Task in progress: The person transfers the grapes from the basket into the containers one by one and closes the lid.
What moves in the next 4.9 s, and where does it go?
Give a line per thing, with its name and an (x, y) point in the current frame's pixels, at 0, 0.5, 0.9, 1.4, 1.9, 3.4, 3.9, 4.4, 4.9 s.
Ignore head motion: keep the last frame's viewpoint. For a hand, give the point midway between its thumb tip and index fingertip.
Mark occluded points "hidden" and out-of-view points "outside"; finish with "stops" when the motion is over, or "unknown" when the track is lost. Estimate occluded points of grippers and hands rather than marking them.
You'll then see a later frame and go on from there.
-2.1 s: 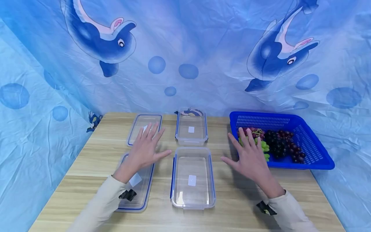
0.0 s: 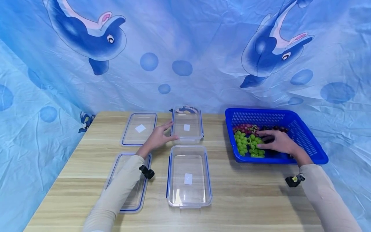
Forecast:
green grape bunch: (256, 146) (256, 146) (256, 147) (255, 147) (257, 144) (238, 115) (213, 112) (192, 114) (184, 121)
right hand: (256, 140) (255, 144) (252, 145) (254, 145) (257, 142) (240, 109) (212, 106) (191, 109) (183, 115)

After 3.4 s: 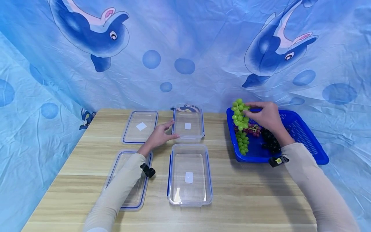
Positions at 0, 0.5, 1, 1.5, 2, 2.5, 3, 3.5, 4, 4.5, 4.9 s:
green grape bunch: (240, 114) (215, 111) (194, 113) (186, 120) (183, 126) stops
right hand: (242, 108) (214, 105) (193, 107) (184, 114) (179, 122) (179, 124) (188, 114) (218, 113) (241, 127) (242, 136) (241, 138)

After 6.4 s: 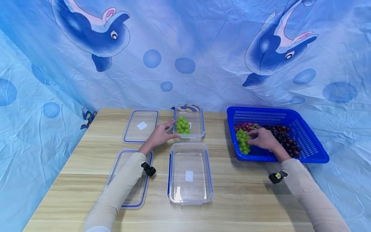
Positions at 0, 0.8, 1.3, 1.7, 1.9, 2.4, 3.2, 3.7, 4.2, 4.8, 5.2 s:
green grape bunch: (243, 141) (249, 136) (252, 129) (247, 120) (241, 117) (220, 111) (197, 118) (196, 120) (194, 121) (194, 123) (195, 124)
right hand: (245, 140) (252, 133) (256, 126) (251, 117) (245, 113) (222, 106) (198, 112) (196, 115) (192, 116) (193, 121) (194, 118)

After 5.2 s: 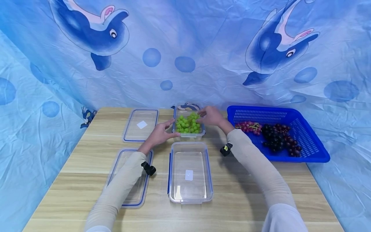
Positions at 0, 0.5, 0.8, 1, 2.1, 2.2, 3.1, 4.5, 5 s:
right hand: (194, 117) (199, 110) (215, 101) (225, 100) (245, 114) (245, 116) (244, 126) (248, 125) (251, 118)

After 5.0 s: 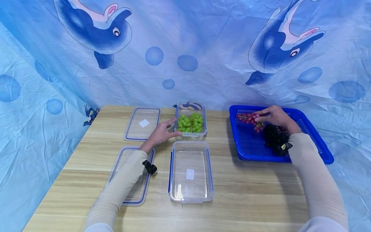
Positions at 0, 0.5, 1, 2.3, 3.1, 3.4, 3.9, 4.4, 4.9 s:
red grape bunch: (251, 120) (252, 109) (238, 102) (195, 101) (190, 106) (190, 108) (189, 108) (192, 109) (192, 109)
right hand: (254, 118) (255, 106) (241, 98) (194, 95) (189, 102) (188, 105) (189, 108) (192, 100) (181, 100)

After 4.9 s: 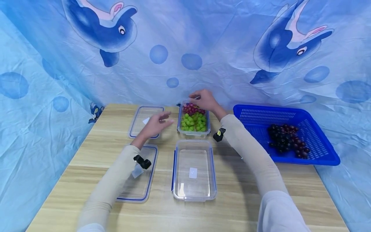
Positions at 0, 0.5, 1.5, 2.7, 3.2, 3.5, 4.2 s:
small clear lid with blue seal: (146, 121) (146, 121) (147, 122) (164, 110) (184, 104) (191, 101) (196, 93)
left hand: (168, 116) (139, 108) (129, 117) (143, 108) (163, 102) (170, 99) (177, 92)
right hand: (185, 98) (165, 107) (158, 118) (177, 108) (197, 102) (203, 100) (209, 91)

